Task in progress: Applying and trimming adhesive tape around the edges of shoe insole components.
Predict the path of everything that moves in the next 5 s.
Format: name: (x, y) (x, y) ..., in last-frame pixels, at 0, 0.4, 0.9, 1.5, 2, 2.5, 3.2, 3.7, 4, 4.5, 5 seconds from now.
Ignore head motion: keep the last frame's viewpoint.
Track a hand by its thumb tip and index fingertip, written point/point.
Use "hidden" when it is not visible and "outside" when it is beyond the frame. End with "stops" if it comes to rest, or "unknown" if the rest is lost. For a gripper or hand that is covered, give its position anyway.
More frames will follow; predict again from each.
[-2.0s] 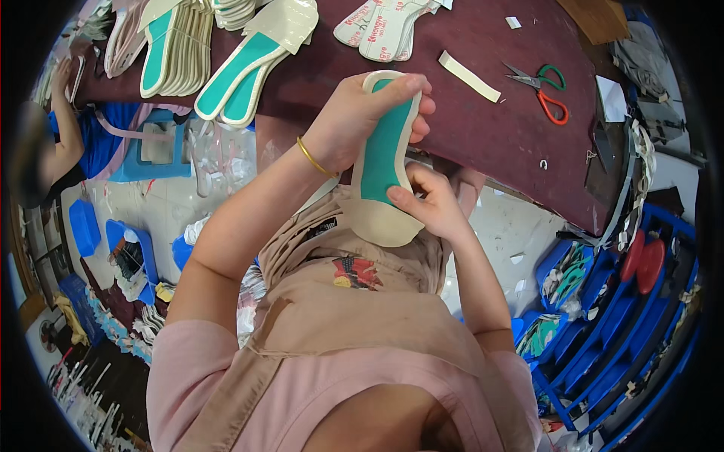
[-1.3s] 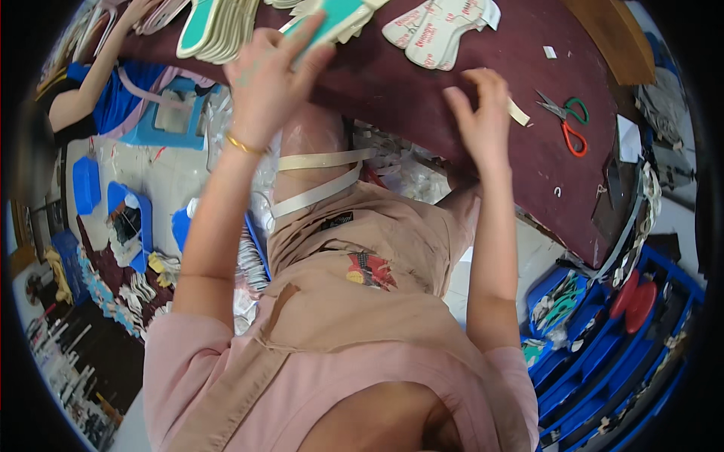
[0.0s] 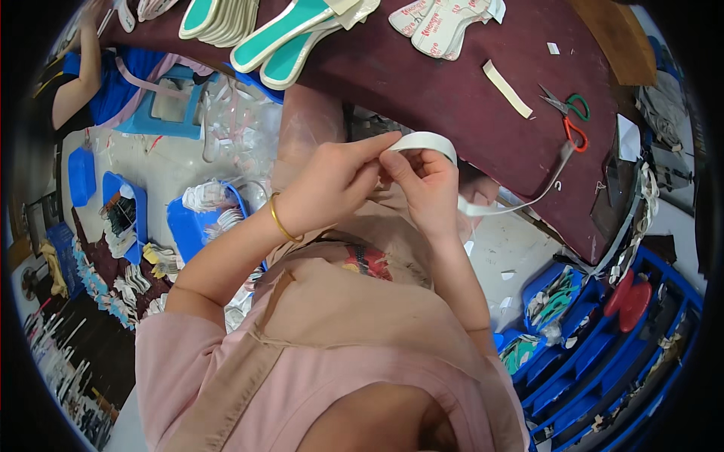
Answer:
teal insole with cream toe cover: (447, 23) (447, 23) (447, 23) (447, 23) (447, 23) (447, 23) (447, 23) (460, 15) (458, 15) (402, 104) (393, 105)
scissors with red and green handles: (567, 112) (567, 112) (567, 112) (567, 112) (567, 112) (556, 122) (507, 161) (575, 106) stops
long cream adhesive tape strip: (436, 144) (390, 145) (526, 213) (636, 278) (405, 168) (410, 105) (341, 146) (447, 108) (440, 117) (455, 162) (455, 155)
left hand: (379, 167)/(396, 138) (217, 151)/(217, 159) (388, 205)/(417, 195) (588, 220)/(578, 265) outside (398, 102)/(390, 121) (338, 153)/(346, 161) (471, 5)/outside outside (410, 67)/(415, 74) (414, 88)/(404, 75)
right hand: (391, 155)/(385, 155) (578, 257)/(579, 251) (676, 280)/(678, 267) (633, 313)/(620, 306) (468, 305)/(460, 300) (558, 144)/(564, 126) (483, 146)/(487, 143) (458, 50)/(459, 43) (444, 47)/(446, 39) (445, 84)/(440, 77) (461, 94)/(443, 90)

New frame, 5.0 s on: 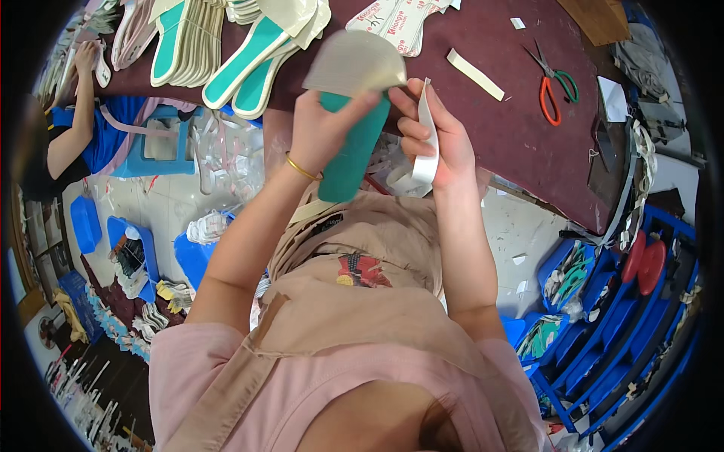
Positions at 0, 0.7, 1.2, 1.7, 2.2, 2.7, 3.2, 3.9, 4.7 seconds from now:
teal insole with cream toe cover: (354, 116) (362, 106) (378, 52) (374, 66) (374, 128) (393, 133) (416, 105) (359, 81) (364, 90)
scissors with red and green handles: (550, 76) (550, 76) (550, 76) (550, 76) (550, 76) (550, 76) (550, 76) (529, 79) (505, 61)
long cream adhesive tape strip: (427, 153) (393, 112) (413, 51) (450, 145) (461, 141) (415, 125) (458, 165) (436, 120) (487, 147)
left hand: (376, 94)/(366, 83) (372, 72)/(371, 65) (401, 63)/(402, 65) (361, 48)/(402, 61) (419, 130)/(399, 118) (423, 49)/(429, 75) (389, 32)/(463, 72) (340, 50)/(385, 53) (358, 51)/(383, 43)
right hand: (426, 90)/(407, 90) (388, 116)/(384, 126) (417, 49)/(415, 69) (443, 84)/(442, 80) (465, 126)/(466, 120) (406, 127)/(412, 131) (455, 140)/(452, 149) (533, 101)/(542, 89) (469, 95)/(487, 69)

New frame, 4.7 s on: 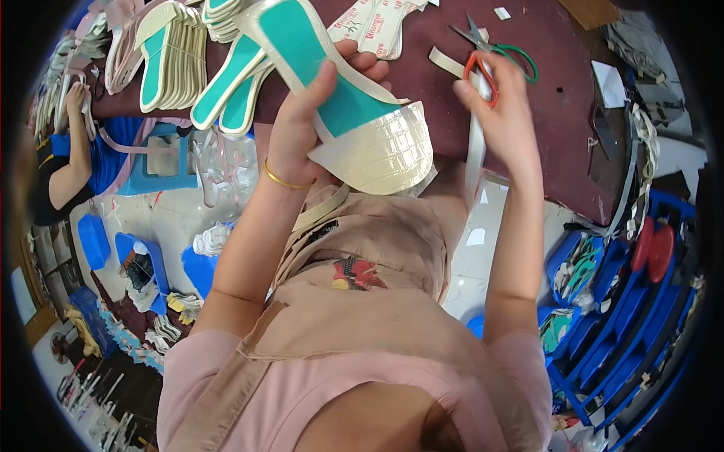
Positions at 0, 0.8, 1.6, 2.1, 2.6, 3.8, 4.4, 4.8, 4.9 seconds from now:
teal insole with cream toe cover: (343, 99) (378, 120) (405, 133) (400, 87) (374, 79) (238, 62) stops
teal insole with cream toe cover: (385, 23) (385, 23) (385, 23) (385, 23) (385, 23) (385, 23) (385, 23) (402, 12) (393, 13)
scissors with red and green handles: (486, 54) (505, 56) stops
long cream adhesive tape strip: (475, 147) (494, 138) (494, 138) (494, 138) (494, 138) (516, 139) (413, 131) (401, 130) (397, 129)
left hand: (325, 64)/(354, 50) (401, 100)/(409, 91) (384, 110)/(412, 122) (362, 112)/(391, 133) (359, 109)/(389, 105) (526, 80)/(529, 101) (414, 109)/(408, 98) (415, 2)/outside (405, 2)/outside
right hand: (452, 94)/(470, 65) (383, 158)/(380, 177) (458, 104)/(421, 95) (382, 158)/(384, 120) (362, 170)/(391, 102) (520, 134)/(529, 129) (425, 111)/(421, 132) (389, 67)/(400, 74) (381, 66)/(392, 74)

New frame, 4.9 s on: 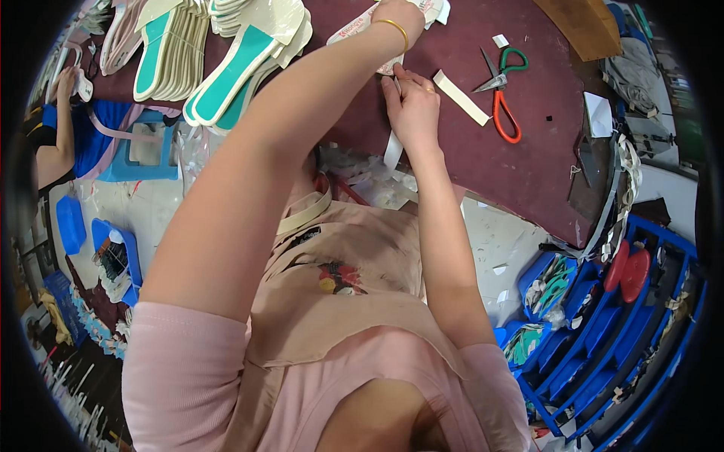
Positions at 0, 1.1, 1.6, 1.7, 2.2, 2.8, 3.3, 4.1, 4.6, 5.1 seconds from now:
teal insole with cream toe cover: (403, 32) (367, 131) (348, 144) (349, 149) (346, 143) (363, 142) (393, 81) (443, 211) (431, 181) (409, 149)
long cream adhesive tape strip: (394, 147) (404, 197) (381, 136) (387, 140) (390, 174) (395, 140) (418, 130) (511, 193) (432, 159) (442, 188)
left hand: (414, 22)/(405, 11) (379, 138)/(371, 118) (364, 124)/(360, 116) (370, 134)/(363, 121) (365, 121)/(361, 115) (384, 100)/(389, 103) (406, 73)/(420, 87) (457, 177)/(433, 152) (450, 91)/(450, 110) (353, 49)/(439, 97)
right hand: (383, 83)/(391, 91) (407, 129)/(401, 118) (394, 131)/(395, 127) (394, 131)/(393, 127) (389, 133)/(385, 135) (393, 134)/(388, 145) (417, 125)/(416, 139) (513, 184)/(521, 178) (425, 160)/(426, 160) (440, 161)/(436, 168)

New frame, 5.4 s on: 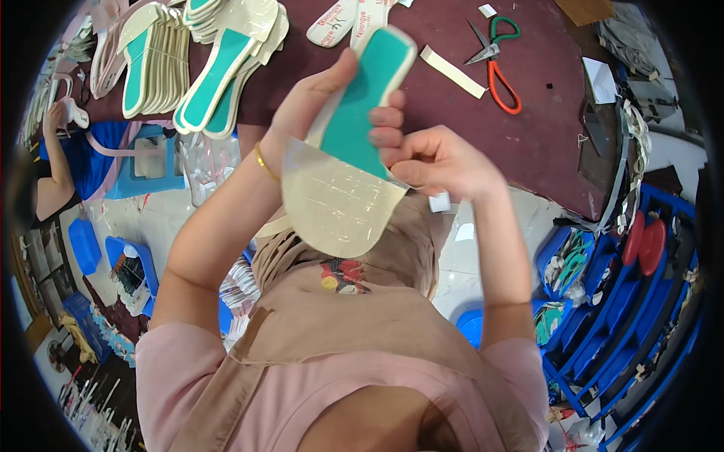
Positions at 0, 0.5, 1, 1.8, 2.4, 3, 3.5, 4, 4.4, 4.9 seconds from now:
teal insole with cream toe cover: (354, 138) (321, 109) (335, 137) (323, 121) (369, 160) (355, 183) (354, 48) (380, 60) (383, 56) (216, 61)
scissors with red and green handles: (493, 54) (491, 72) (405, 196) (453, 37) (453, 37) (453, 37) (465, 37) (475, 105) (438, 94) (504, 51)
long cream adhesive tape strip: (436, 200) (412, 143) (422, 148) (413, 202) (413, 202) (413, 202) (413, 202) (413, 202) (413, 202) (421, 196)
left hand: (345, 44)/(396, 91) (294, 78)/(333, 70) (314, 98)/(349, 90) (324, 82)/(340, 70) (372, 89)/(414, 93) (376, 88)/(386, 82) (349, 77)/(361, 71) (388, 102)/(360, 107) (385, 96)/(360, 100) (279, 88)/(267, 93)
right hand: (402, 156)/(400, 150) (493, 91)/(509, 73) (427, 225)/(379, 176) (421, 115)/(412, 137) (380, 164)/(362, 183) (368, 166)/(351, 164) (456, 52)/(481, 33) (500, 118)/(474, 102) (454, 118)/(449, 107) (440, 192)/(445, 187)

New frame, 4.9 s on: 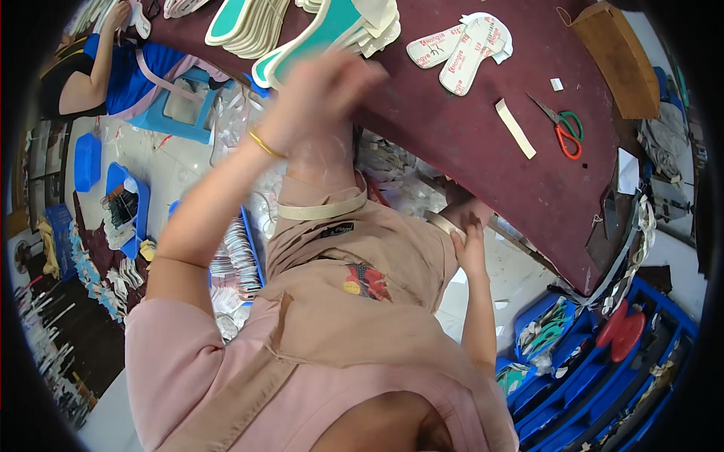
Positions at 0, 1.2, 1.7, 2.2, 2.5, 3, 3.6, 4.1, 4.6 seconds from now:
teal insole with cream toe cover: (471, 52) (471, 52) (471, 51) (461, 26) (430, 91) (408, 118) (404, 136) (434, 115) (445, 59)
long cream adhesive tape strip: (446, 226) (474, 166) (478, 138) (464, 130) (445, 163) (461, 185) (443, 174) (458, 169) (467, 108)
left hand: (381, 83)/(363, 83) (312, 79)/(298, 29) (483, 58)/(456, 30) (452, 37)/(455, 27) (444, 99)/(448, 89) (426, 117)/(416, 110) (414, 129)/(418, 107) (459, 108)/(462, 106) (481, 84)/(491, 99)
right hand: (461, 228)/(467, 225) (522, 129)/(504, 117) (504, 90)/(499, 88) (494, 69)/(494, 69) (488, 109)/(488, 97) (485, 131)/(475, 115) (448, 148)/(452, 137) (467, 132)/(456, 147) (476, 135)/(478, 155)

